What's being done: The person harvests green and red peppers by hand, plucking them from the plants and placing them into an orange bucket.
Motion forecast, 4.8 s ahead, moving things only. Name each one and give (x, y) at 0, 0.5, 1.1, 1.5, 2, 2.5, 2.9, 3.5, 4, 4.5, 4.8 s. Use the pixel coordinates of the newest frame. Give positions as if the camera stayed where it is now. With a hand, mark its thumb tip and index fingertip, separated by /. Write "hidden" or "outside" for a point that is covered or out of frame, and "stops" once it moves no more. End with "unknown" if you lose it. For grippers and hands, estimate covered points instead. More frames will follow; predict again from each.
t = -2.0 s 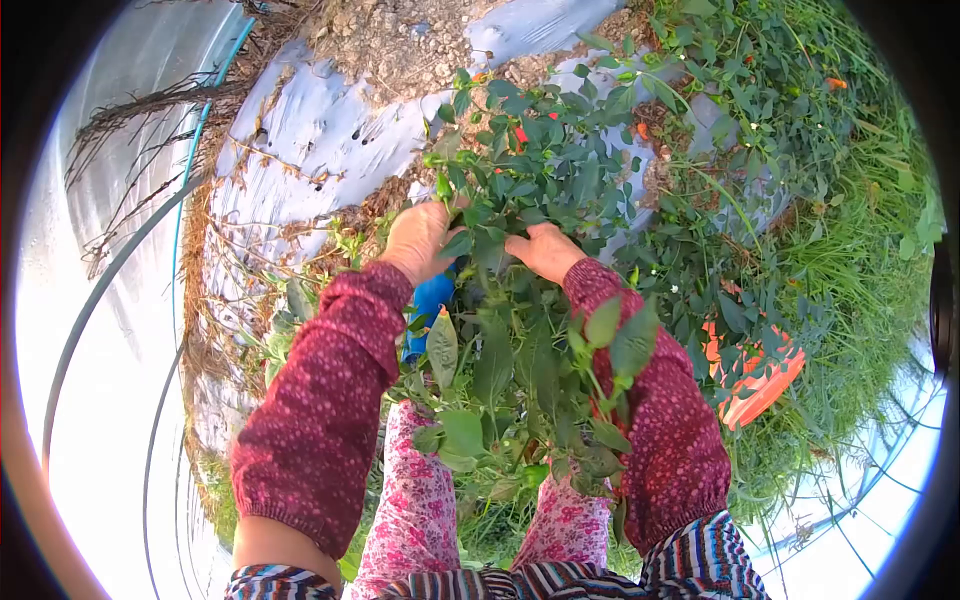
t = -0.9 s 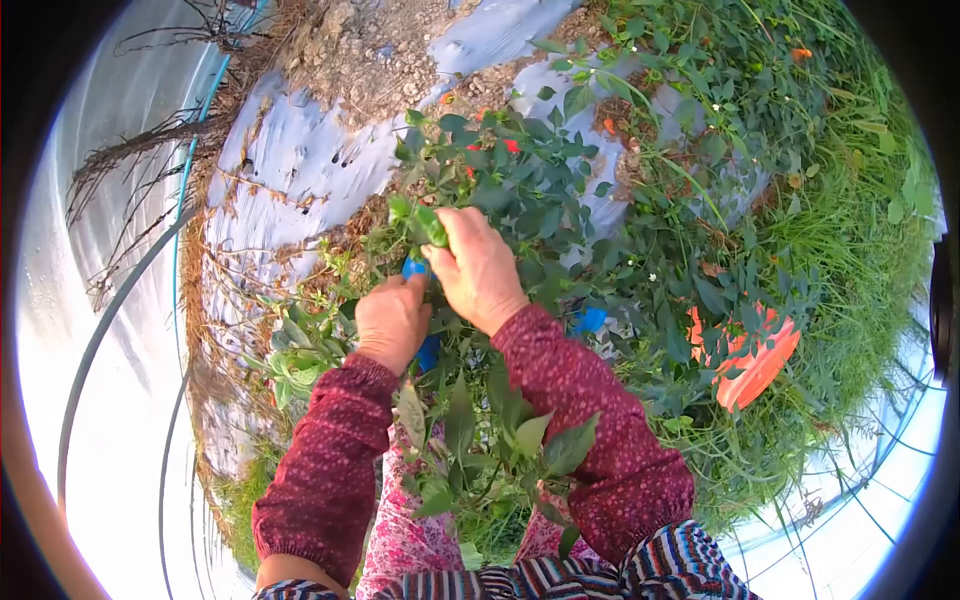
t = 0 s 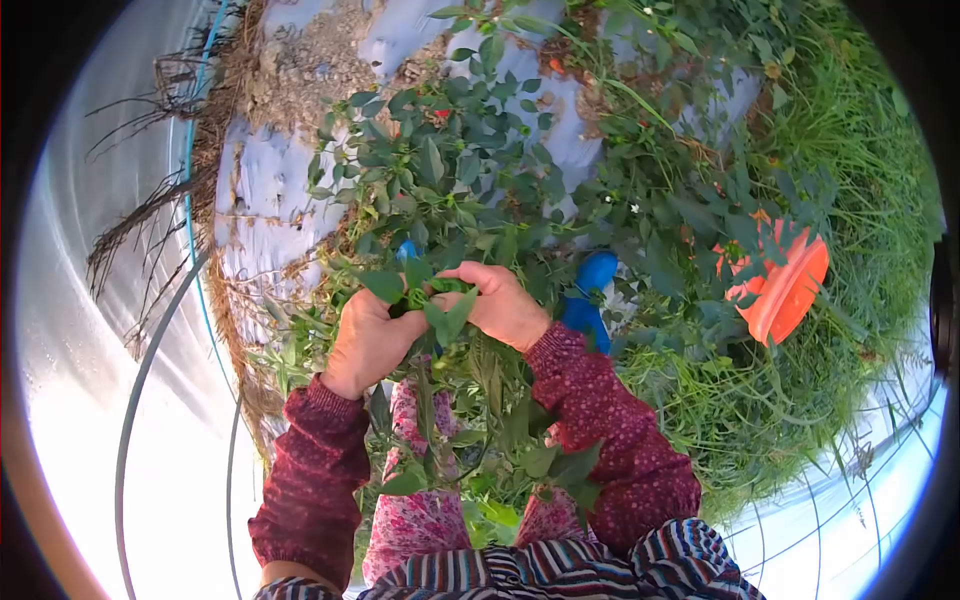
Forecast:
green peppers with leaves: (406, 289) (637, 294) (820, 304) hidden hidden hidden hidden hidden hidden hidden hidden
left hand: (434, 305)/(437, 287) (471, 323)/(480, 302) (825, 320)/(821, 312) (829, 336)/(822, 322) (493, 97)/(481, 94) (452, 145)/(446, 132) (420, 210)/(434, 191) (431, 206)/(439, 189) (431, 205)/(444, 188) (449, 219)/(464, 197) (447, 220)/(460, 199)
right hand: (439, 301)/(430, 280) (496, 322)/(506, 309) (784, 335)/(776, 318) (796, 353)/(789, 340) (640, 283)/(623, 265) (591, 191)/(580, 184) (571, 166)/(559, 159) (493, 272)/(468, 222) (481, 256)/(476, 226) (500, 269)/(513, 262) (530, 286)/(536, 270)

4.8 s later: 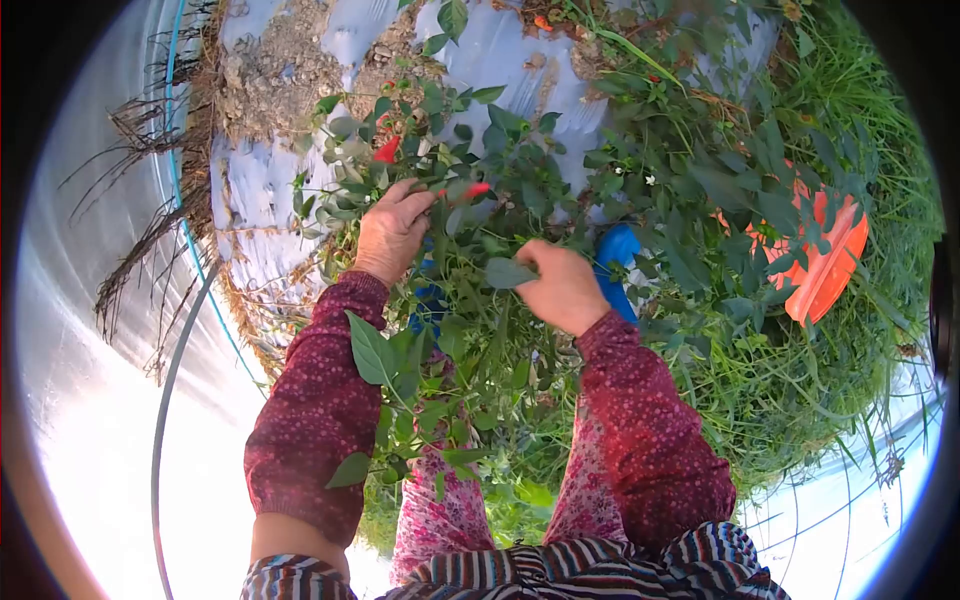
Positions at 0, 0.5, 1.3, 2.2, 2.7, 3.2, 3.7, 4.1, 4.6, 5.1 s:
handful of red and green peppers: (386, 151) (386, 151) (386, 151) (386, 151) (386, 151) (386, 151) (369, 173) (347, 190) (315, 216) (279, 249)
handful of red and green peppers: (474, 190) hidden hidden hidden (463, 252) hidden hidden hidden hidden hidden
left hand: (421, 219)/(431, 195) (421, 225)/(435, 205) (422, 228)/(439, 206) (449, 193)/(452, 188) (426, 212)/(418, 205) (395, 268)/(406, 239) (381, 192)/(371, 176) (401, 217)/(399, 195) (403, 223)/(412, 197) (302, 235)/(294, 223)
right hand: (517, 284)/(524, 264) (457, 227)/(468, 210) (444, 226)/(459, 204) (442, 221)/(457, 156) (441, 243)/(448, 199) (410, 230)/(399, 209) (408, 235)/(408, 210) (424, 223)/(396, 194) (429, 221)/(397, 190) (423, 228)/(401, 195)

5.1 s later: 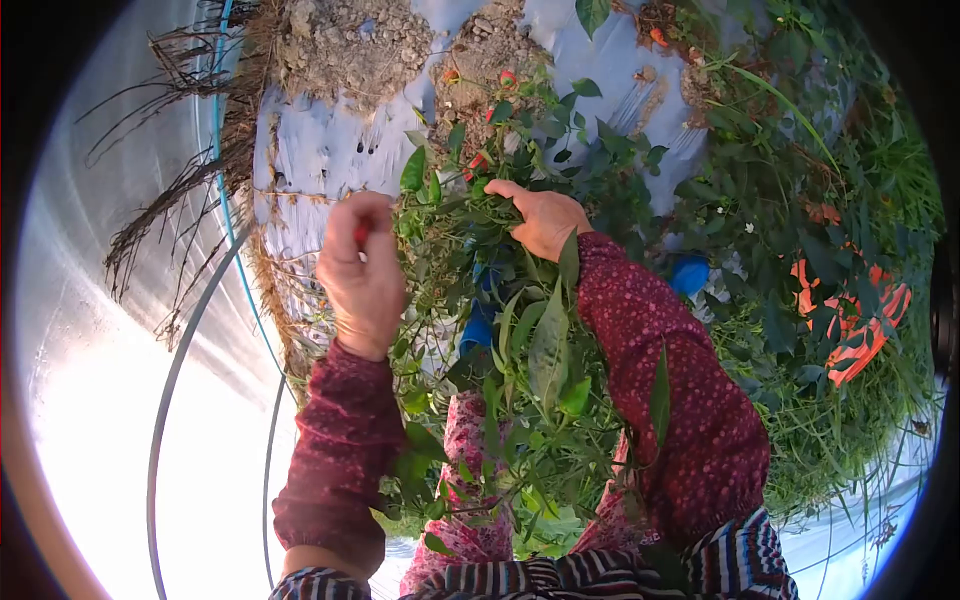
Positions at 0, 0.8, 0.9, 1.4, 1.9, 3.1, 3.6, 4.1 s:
handful of red and green peppers: (362, 232) (372, 188) (408, 150) (469, 190) (468, 166) (485, 188) (485, 219) (435, 179)
left hand: (390, 219)/(383, 202) (413, 193)/(414, 196) (433, 153)/(432, 165) (490, 166)/(480, 178) (474, 154)/(472, 157) (507, 197)/(500, 189) (506, 227)/(502, 217) (453, 149)/(452, 154)
right hand: (515, 231)/(495, 189) (546, 227)/(504, 192) (551, 229)/(504, 192) (555, 239)/(509, 200) (541, 242)/(507, 198) (531, 242)/(518, 188) (533, 244)/(511, 192) (547, 254)/(507, 198)

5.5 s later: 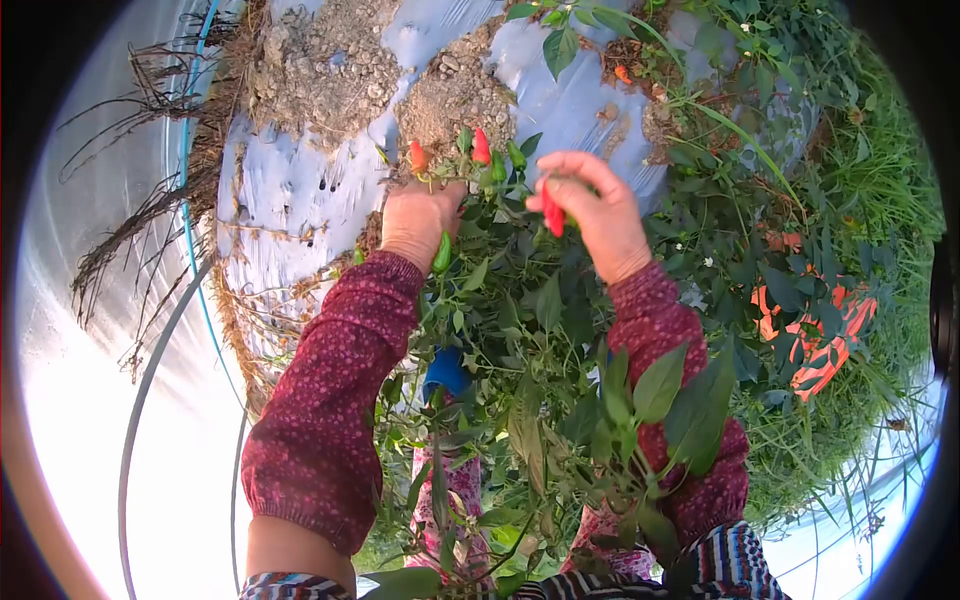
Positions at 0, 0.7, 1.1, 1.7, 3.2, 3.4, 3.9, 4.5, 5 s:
handful of red and green peppers: hidden hidden hidden hidden (804, 343) (886, 377) (876, 408) (876, 408) hidden
handful of red and green peppers: (552, 208) (533, 187) (584, 192) (558, 164) (783, 373) (811, 407) (799, 430) (809, 420) (793, 420)
left hand: (451, 217)/(454, 197) (458, 221)/(454, 211) (459, 215)/(456, 204) (461, 243)/(464, 221) (802, 348)/(813, 332) (881, 384)/(886, 367) (864, 388)/(863, 360) (827, 415)/(829, 408) (803, 415)/(805, 409)
right hand: (552, 181)/(542, 164) (507, 178)/(513, 178) (594, 162)/(585, 156) (531, 133)/(533, 142) (802, 361)/(797, 329) (824, 399)/(824, 373) (806, 427)/(807, 409) (818, 419)/(819, 400) (804, 412)/(801, 395)

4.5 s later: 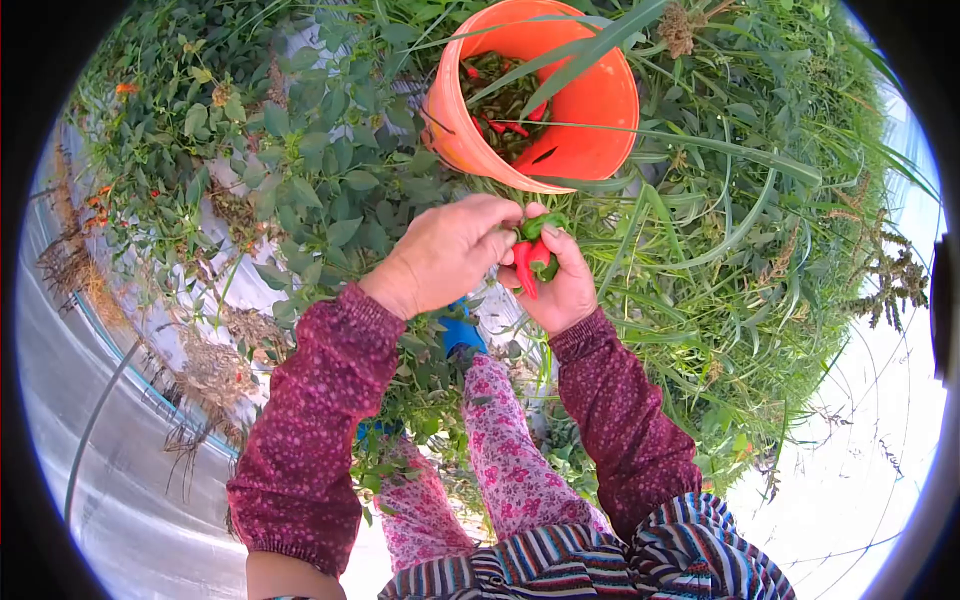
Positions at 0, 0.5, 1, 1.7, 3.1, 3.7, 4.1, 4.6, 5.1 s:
handful of red and green peppers: (534, 253) (497, 290) (607, 158) hidden hidden hidden hidden hidden hidden
left hand: (508, 238)/(521, 214) (449, 302)/(449, 291) (218, 315)/(207, 304) (373, 396)/(372, 389) (320, 393)/(316, 382) (323, 397)/(319, 385) (332, 400)/(330, 392) (327, 404)/(323, 392) (313, 412)/(308, 399)
right hand: (552, 230)/(530, 208) (495, 267)/(478, 254) (621, 134)/(598, 117) (347, 386)/(341, 376) (325, 366)/(311, 360) (337, 404)/(344, 397) (282, 392)/(278, 389) (302, 436)/(311, 433) (341, 388)/(340, 384)

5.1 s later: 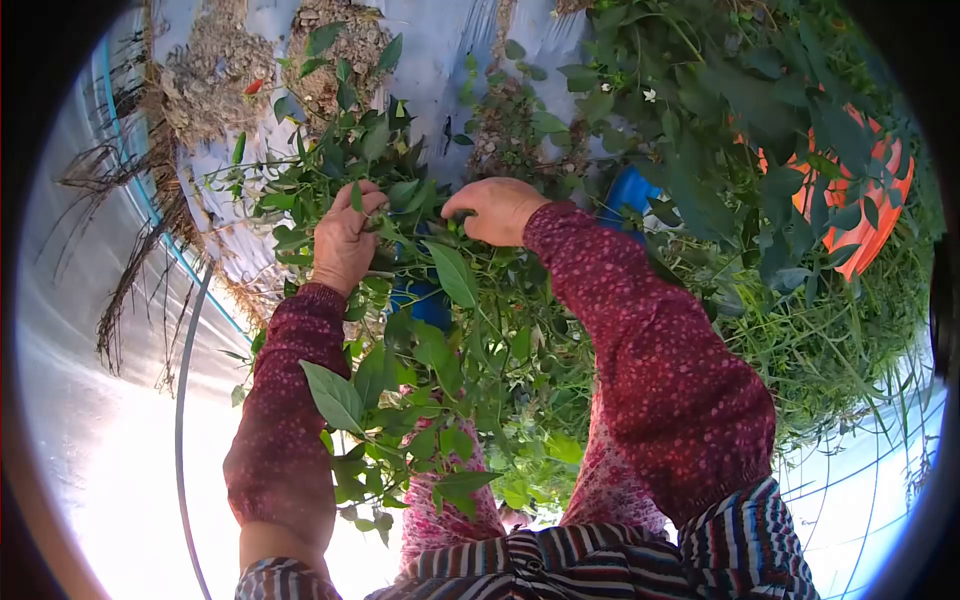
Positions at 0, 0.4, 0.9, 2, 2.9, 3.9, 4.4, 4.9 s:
handful of green peppers: hidden hidden hidden (816, 184) (840, 159) (851, 171) (827, 366) (900, 316)
left hand: (366, 225)/(383, 198) (355, 213)/(368, 191) (377, 220)/(389, 191) (598, 134)/(604, 121) (840, 93)/(808, 87) (744, 184)/(739, 166) (747, 226)/(737, 208) (904, 354)/(893, 342)
right hand: (461, 217)/(451, 208) (560, 196)/(550, 187) (531, 300)/(534, 286) (815, 138)/(803, 132) (847, 145)/(831, 133) (860, 130)/(841, 108) (843, 333)/(821, 318) (906, 325)/(900, 292)

